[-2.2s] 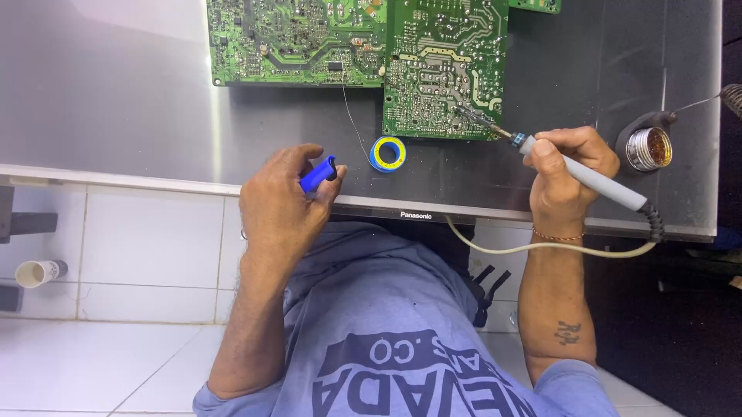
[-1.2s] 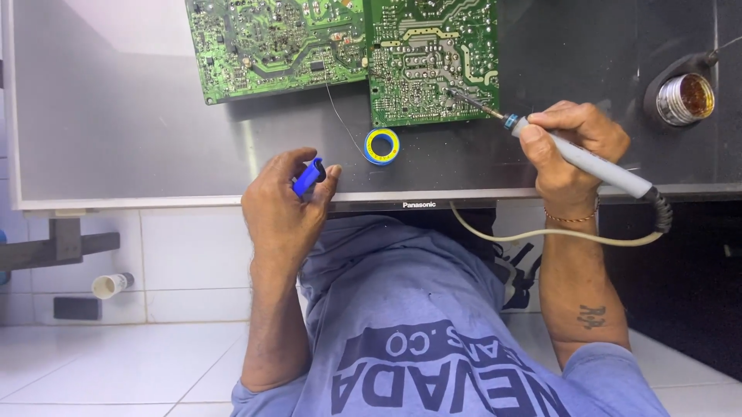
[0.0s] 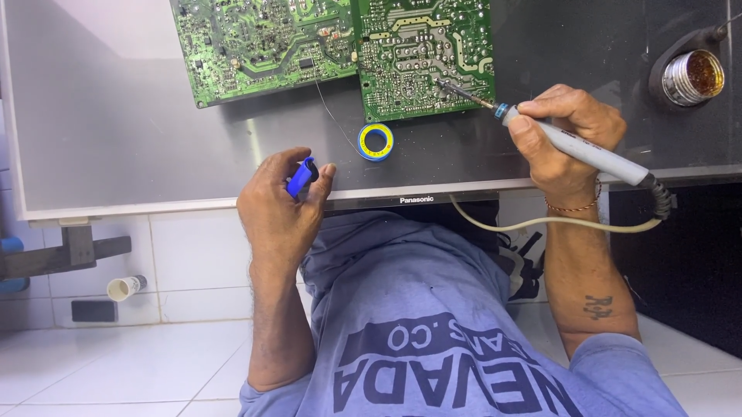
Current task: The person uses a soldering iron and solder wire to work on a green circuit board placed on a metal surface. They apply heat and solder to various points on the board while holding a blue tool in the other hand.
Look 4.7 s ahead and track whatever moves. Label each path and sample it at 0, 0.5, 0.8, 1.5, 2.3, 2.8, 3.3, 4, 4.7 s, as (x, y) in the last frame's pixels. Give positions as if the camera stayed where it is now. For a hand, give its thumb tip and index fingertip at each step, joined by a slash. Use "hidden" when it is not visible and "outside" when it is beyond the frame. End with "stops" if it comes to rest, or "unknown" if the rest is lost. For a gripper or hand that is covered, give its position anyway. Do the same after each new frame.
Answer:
blue and silver desoldering pump: (300, 178) (301, 179) (300, 178) (244, 120) (295, 18) (306, 25) (266, 38) (198, 58) (196, 54)
left hand: (328, 168)/(311, 157) (330, 168)/(311, 158) (330, 168)/(310, 156) (179, 83)/(290, 64) outside outside unknown

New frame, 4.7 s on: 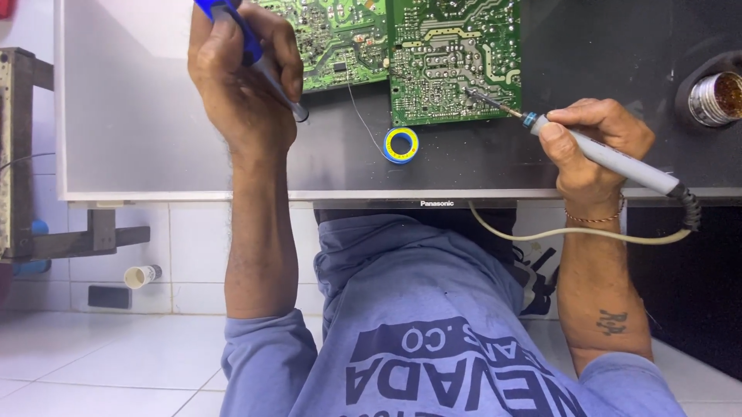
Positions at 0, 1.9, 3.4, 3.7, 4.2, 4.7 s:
grey soldering iron: (583, 145) (578, 145) (565, 158) (571, 159) (575, 157) (576, 154)
blue and silver desoldering pump: (253, 52) (421, 40) (425, 45) (424, 44) (425, 45) (432, 44)
left hand: (231, 23)/(263, 33) outside/(436, 25) (441, 8)/(433, 7) (441, 9)/(431, 3) (441, 8)/(432, 6) (438, 11)/(434, 13)
right hand: (549, 124)/(555, 117) (542, 125)/(554, 122) (527, 133)/(540, 136) (535, 129)/(546, 132) stops

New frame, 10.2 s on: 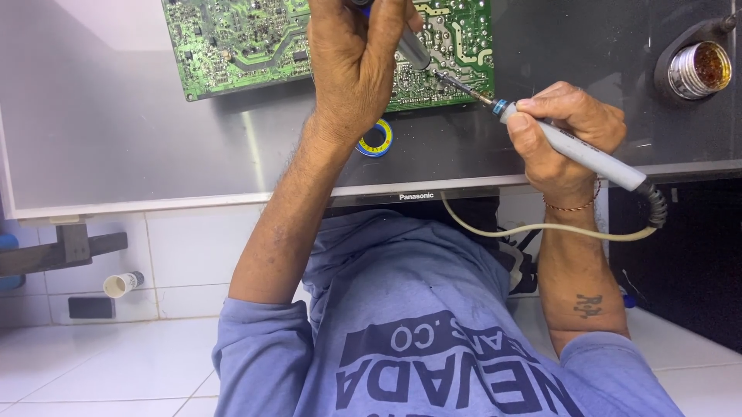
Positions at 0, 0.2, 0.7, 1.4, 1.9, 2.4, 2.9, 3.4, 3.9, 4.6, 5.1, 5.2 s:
grey soldering iron: (550, 137) (550, 137) (552, 136) (551, 143) (545, 141) (526, 164) (526, 164) (530, 161) (534, 152) (515, 167) (547, 147) (547, 145)
right hand: (513, 109)/(522, 108) (513, 111)/(522, 109) (515, 110)/(523, 110) (511, 115)/(520, 114) (508, 115)/(518, 116) (490, 129)/(498, 130) (491, 132)/(498, 131) (492, 132)/(502, 131) (501, 125)/(511, 121) (481, 136)/(494, 136) (518, 114)/(519, 119) (519, 112)/(521, 121)

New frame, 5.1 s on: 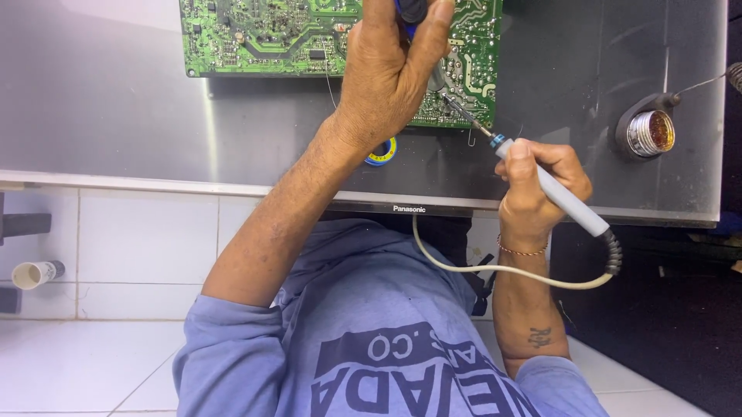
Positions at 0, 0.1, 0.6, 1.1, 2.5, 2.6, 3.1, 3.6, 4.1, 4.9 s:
grey soldering iron: (540, 178) (541, 177) (538, 179) (523, 189) (544, 171) (545, 172) (541, 171) (543, 173) (542, 173) (560, 151)
blue and silver desoldering pump: (423, 47) (424, 48) (425, 49) (424, 47) (437, 49) (438, 49) (440, 50) (441, 50) (441, 51) (440, 44)
right hand: (520, 145)/(517, 151) (521, 143)/(518, 152) (520, 149)/(518, 153) (499, 159)/(507, 158) (527, 142)/(525, 147) (527, 142)/(525, 147) (524, 143)/(522, 147) (527, 145)/(522, 148) (525, 144)/(522, 146) (534, 121)/(533, 129)

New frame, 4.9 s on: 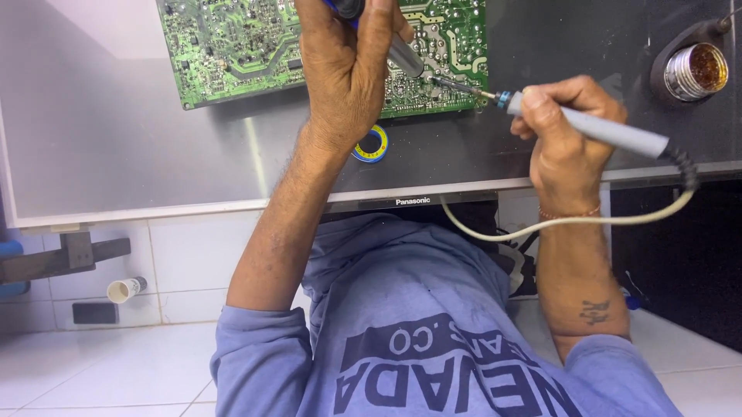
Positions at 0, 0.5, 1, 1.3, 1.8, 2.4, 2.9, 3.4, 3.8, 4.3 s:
grey soldering iron: (565, 119) (577, 74) (578, 76) (577, 81) (570, 123) (558, 128) (544, 150) (553, 142) (576, 95) (577, 34)
blue and silver desoldering pump: (386, 39) (388, 43) (384, 42) (383, 42) (381, 45) (377, 49) (376, 47) (377, 46) (374, 48) (364, 49)
left hand: outside (381, 1)/outside outside outside (375, 5)/(365, 0) (374, 9)/(368, 9) (377, 9)/outside (378, 9)/outside (377, 9)/(371, 5) (368, 13)/(367, 14)
right hand: (529, 92)/(531, 99) (540, 56)/(547, 73) (543, 59)/(550, 75) (544, 63)/(548, 79) (541, 97)/(542, 111) (532, 101)/(532, 110) (511, 125)/(519, 121) (522, 116)/(526, 114) (544, 73)/(549, 90) (541, 31)/(556, 42)

